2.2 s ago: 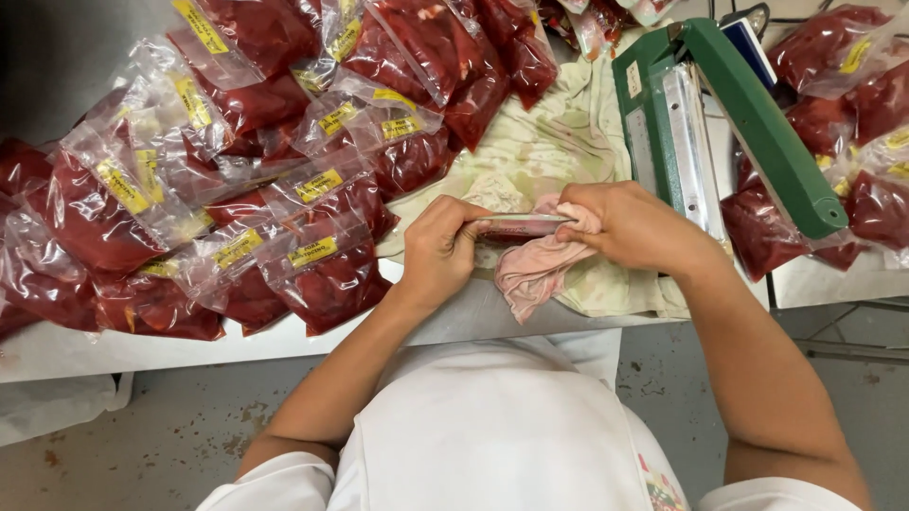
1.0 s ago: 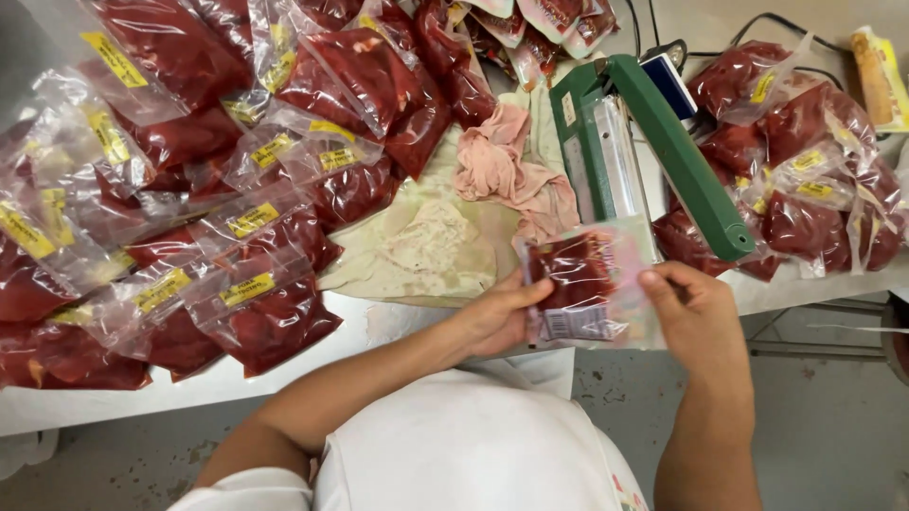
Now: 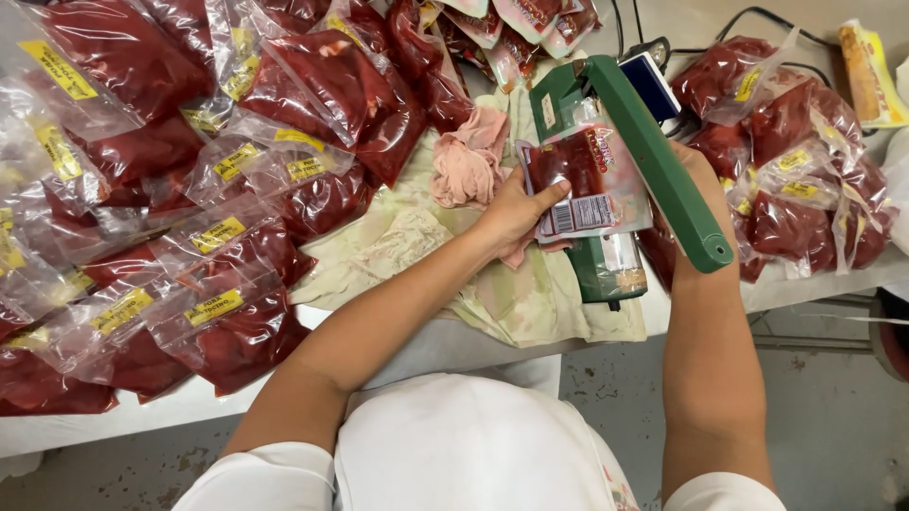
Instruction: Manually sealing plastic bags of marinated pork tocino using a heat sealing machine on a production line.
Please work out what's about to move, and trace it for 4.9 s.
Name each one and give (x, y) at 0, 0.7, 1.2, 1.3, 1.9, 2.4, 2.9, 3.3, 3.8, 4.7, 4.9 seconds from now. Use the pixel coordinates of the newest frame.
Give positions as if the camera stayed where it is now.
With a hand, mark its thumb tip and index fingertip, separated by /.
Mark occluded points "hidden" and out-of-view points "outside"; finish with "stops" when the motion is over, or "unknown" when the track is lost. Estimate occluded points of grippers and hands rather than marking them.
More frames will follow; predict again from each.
printed pork tocino pouch: (585, 186) (576, 182) (576, 181) (576, 181) (575, 182) (577, 180) (558, 217) (557, 325) (588, 196) (574, 180) (576, 179)
green heat sealer lever arm: (656, 160) (621, 156) (622, 161) (622, 161) (620, 160) (621, 159) (652, 155) (652, 155) (652, 155) (619, 156) (621, 159)
left hand: (576, 184)/(555, 172) (564, 182)/(550, 171) (565, 181)/(550, 169) (565, 181)/(551, 169) (563, 177)/(548, 168) (563, 172)/(551, 166) (541, 205)/(544, 220) (487, 259)/(546, 305) (571, 199)/(564, 195) (558, 178)/(551, 182) (549, 164)/(548, 182)
right hand: (647, 155)/(639, 156) (674, 217)/(669, 190) (673, 218)/(663, 197) (673, 217)/(664, 196) (672, 216)/(663, 196) (674, 213)/(666, 191) (599, 284)/(585, 233) (597, 305)/(598, 305) (651, 155)/(654, 153) (668, 213)/(661, 179) (667, 212)/(660, 180)

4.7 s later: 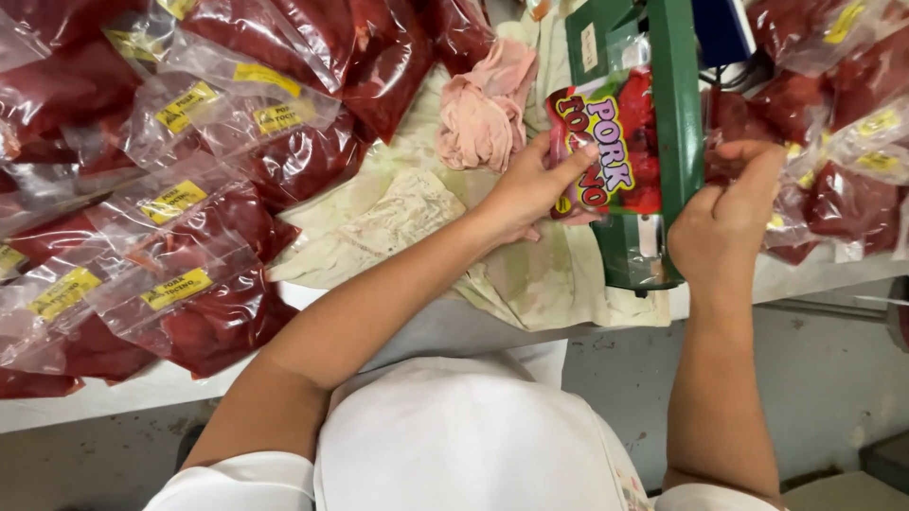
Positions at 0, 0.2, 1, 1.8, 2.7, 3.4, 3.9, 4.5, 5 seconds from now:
printed pork tocino pouch: (614, 146) (616, 145) (616, 144) (603, 140) (537, 281) (521, 306) (589, 283) (623, 149) (614, 150)
green heat sealer lever arm: (677, 121) (679, 126) (679, 129) (716, 109) (730, 137) (730, 137) (730, 137) (730, 137) (683, 119)
left hand: (595, 145)/(582, 144) (585, 126)/(579, 144) (567, 115)/(594, 151) (575, 121)/(569, 146) (512, 255)/(519, 238) (507, 273)/(506, 267) (558, 254)/(567, 248) (595, 140)/(593, 134) (591, 140)/(591, 136)
right hand: (727, 199)/(727, 155) (726, 198)/(725, 156) (727, 198)/(725, 160) (733, 248)/(747, 153) (606, 230)/(585, 261) (600, 247)/(590, 263) (657, 284)/(652, 303) (832, 91)/(818, 77) (739, 194)/(736, 159)

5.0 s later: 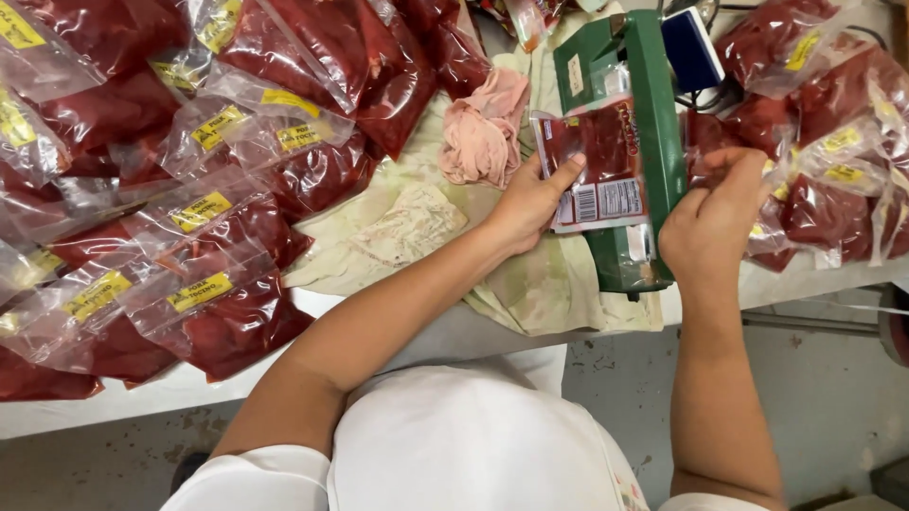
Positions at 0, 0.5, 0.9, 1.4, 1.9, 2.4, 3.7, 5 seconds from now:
printed pork tocino pouch: (601, 165) (599, 164) (599, 164) (600, 164) (594, 163) (505, 246) (609, 169) (606, 177)
green heat sealer lever arm: (659, 135) (657, 139) (656, 140) (655, 141) (694, 143) (694, 143) (694, 143) (670, 143)
left hand: (579, 156)/(579, 153) (563, 145)/(566, 161) (561, 141)/(574, 155) (564, 139)/(578, 154) (584, 145)/(573, 154) (481, 198)/(495, 201) (577, 175)/(578, 169) (577, 179)/(575, 169)
right hand: (714, 200)/(709, 169) (708, 204)/(702, 176) (708, 204)/(699, 178) (709, 203)/(700, 177) (829, 123)/(851, 97) (577, 256)/(550, 252) (682, 161)/(689, 155) (723, 156)/(716, 141)

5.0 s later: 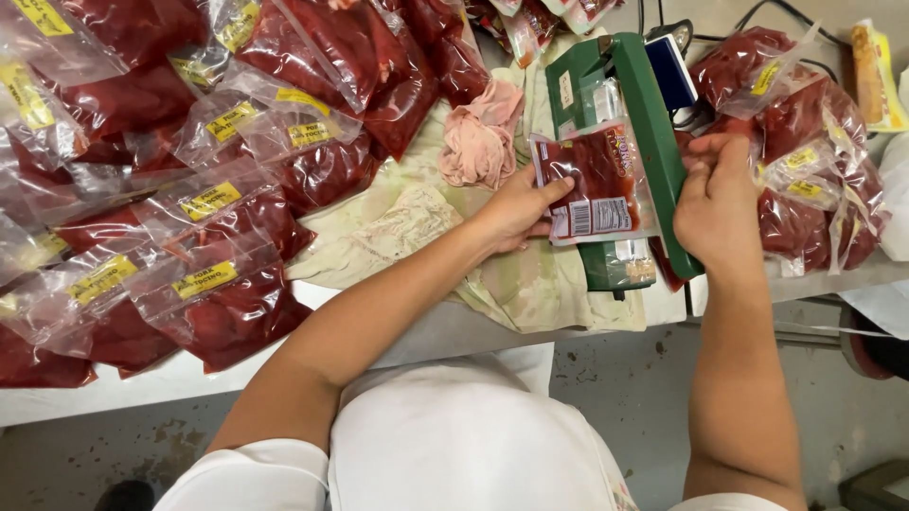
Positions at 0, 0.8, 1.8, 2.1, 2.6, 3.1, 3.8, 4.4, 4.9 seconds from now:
printed pork tocino pouch: (598, 182) (592, 189) (593, 185) (599, 189) (538, 214) (473, 243) (465, 240) (508, 299) (568, 315)
green heat sealer lever arm: (656, 150) (641, 149) (645, 152) (647, 152) (677, 149) stops
left hand: (572, 182)/(569, 174) (566, 180)/(561, 184) (569, 176)/(563, 183) (586, 171)/(577, 172) (526, 191)/(533, 176) (455, 211)/(456, 212) (445, 214)/(449, 213) (463, 283)/(501, 259) (547, 287)/(532, 240)
right hand: (704, 163)/(697, 149) (684, 198)/(679, 174) (688, 200)/(680, 175) (703, 180)/(697, 158) (618, 228)/(621, 200) (539, 250)/(535, 257) (524, 251)/(523, 260) (566, 271)/(541, 278) (647, 305)/(623, 304)

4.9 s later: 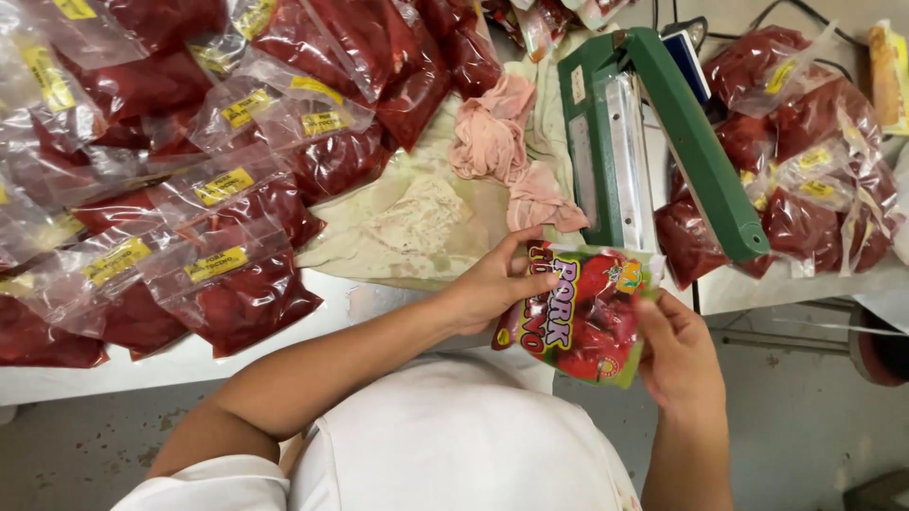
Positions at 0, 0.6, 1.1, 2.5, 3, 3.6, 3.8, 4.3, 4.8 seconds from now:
printed pork tocino pouch: (579, 312) (615, 168) (607, 164) (601, 164) (600, 159) (516, 266) (549, 287) (550, 277) (533, 286)
green heat sealer lever arm: (696, 142) (696, 142) (661, 142) (656, 139) (697, 151) stops
left hand: (559, 283)/(544, 237) (594, 163)/(575, 151) (588, 153)/(570, 146) (581, 141)/(564, 158) (590, 138)/(585, 147) (487, 214)/(521, 237) (404, 237)/(514, 259) (524, 270)/(519, 247) (521, 273)/(515, 254)
right hand: (660, 303)/(635, 302) (681, 144)/(677, 142) (713, 185)/(707, 157) (698, 205)/(693, 177) (784, 145)/(804, 121) (558, 266)/(546, 260) (574, 260)/(572, 260) (625, 258)/(604, 271) (603, 271)/(580, 297)

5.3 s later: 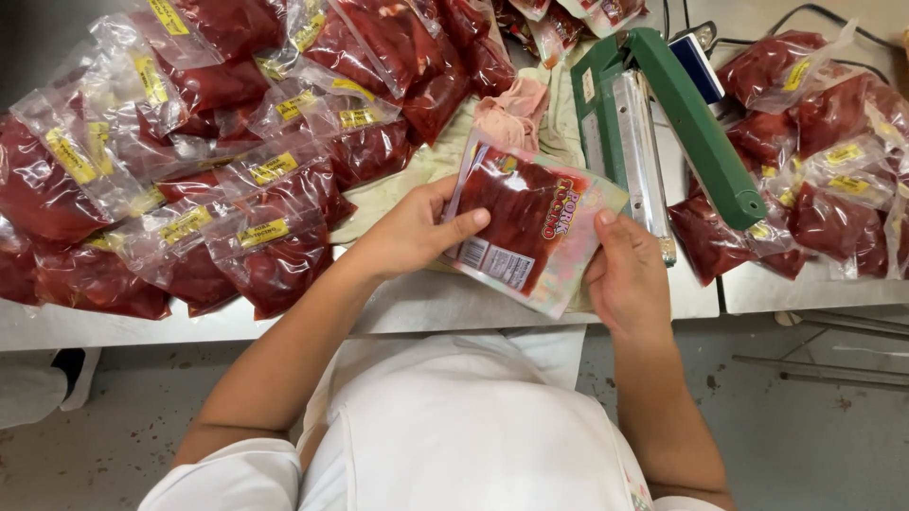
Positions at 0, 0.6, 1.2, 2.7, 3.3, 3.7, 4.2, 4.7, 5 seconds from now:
printed pork tocino pouch: (533, 227) (506, 223) (496, 238) (502, 218) (502, 218) (471, 226) (484, 224) (505, 234) (605, 256)
left hand: (488, 223)/(490, 194) (442, 260)/(428, 190) (439, 265)/(420, 198) (450, 192)/(453, 198) (453, 200)/(458, 212) (454, 217)/(462, 216) (454, 212)/(456, 215) (452, 213)/(486, 192) (573, 254)/(575, 222)
right hand: (601, 209)/(579, 229) (553, 212)/(541, 217) (524, 225)/(511, 224) (551, 216)/(550, 234) (553, 227)/(555, 224) (468, 237)/(475, 219) (504, 232)/(508, 223) (546, 234)/(556, 251) (663, 248)/(665, 260)

